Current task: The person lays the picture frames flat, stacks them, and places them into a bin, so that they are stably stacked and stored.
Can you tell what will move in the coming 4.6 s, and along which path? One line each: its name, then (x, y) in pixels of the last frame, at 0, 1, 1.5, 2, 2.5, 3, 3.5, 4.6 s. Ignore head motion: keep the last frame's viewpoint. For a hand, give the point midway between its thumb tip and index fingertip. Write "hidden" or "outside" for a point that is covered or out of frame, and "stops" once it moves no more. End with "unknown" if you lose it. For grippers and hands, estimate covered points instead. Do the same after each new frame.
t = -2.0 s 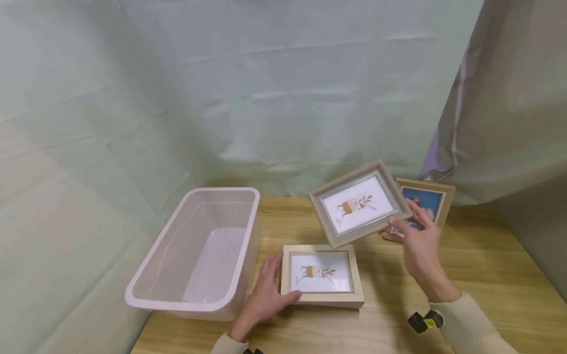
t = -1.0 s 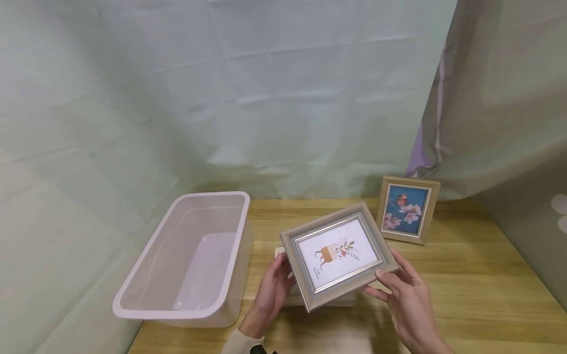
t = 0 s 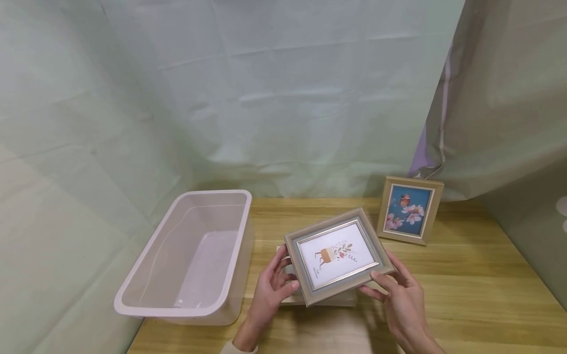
gray picture frame with deer print: (339, 256) (325, 261) (320, 264) (318, 268) (316, 270) stops
left hand: (283, 263) (281, 278) (276, 279) stops
right hand: (370, 261) (352, 271) (345, 282) (340, 285) (338, 287) (336, 286) (336, 286) (420, 223)

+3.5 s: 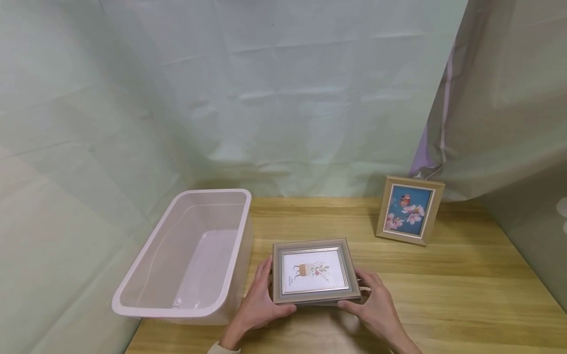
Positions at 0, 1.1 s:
right hand: (336, 286) (420, 223)

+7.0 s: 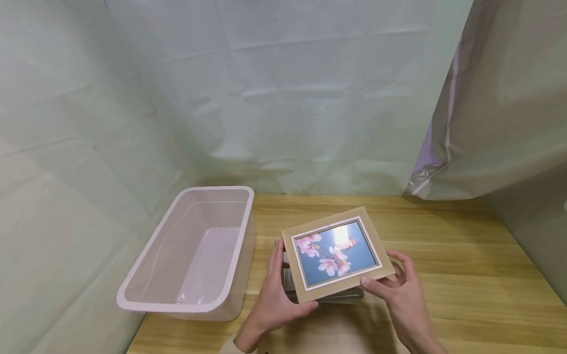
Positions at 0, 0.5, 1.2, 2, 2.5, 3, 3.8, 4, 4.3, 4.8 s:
tan picture frame with blue floral print: (337, 254) (326, 257) (319, 260) stops
left hand: (290, 270) (283, 270) (281, 268) (281, 268) (281, 269) (279, 271) (152, 308) (128, 321) (137, 311) (144, 304)
right hand: (363, 267) (350, 272) (341, 277) (339, 278) (339, 278) (342, 275) (350, 276) stops

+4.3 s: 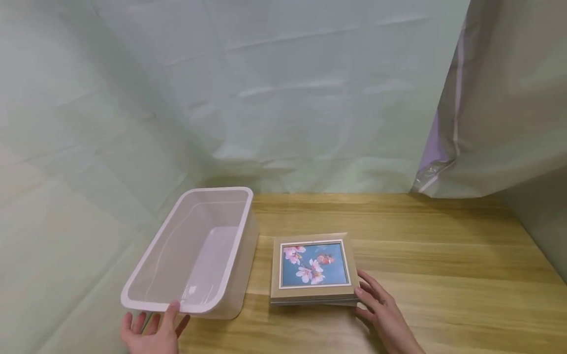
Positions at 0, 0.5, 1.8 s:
white plastic bin: (195, 252) (195, 251) (272, 196)
left hand: (140, 310) (146, 303) (202, 193)

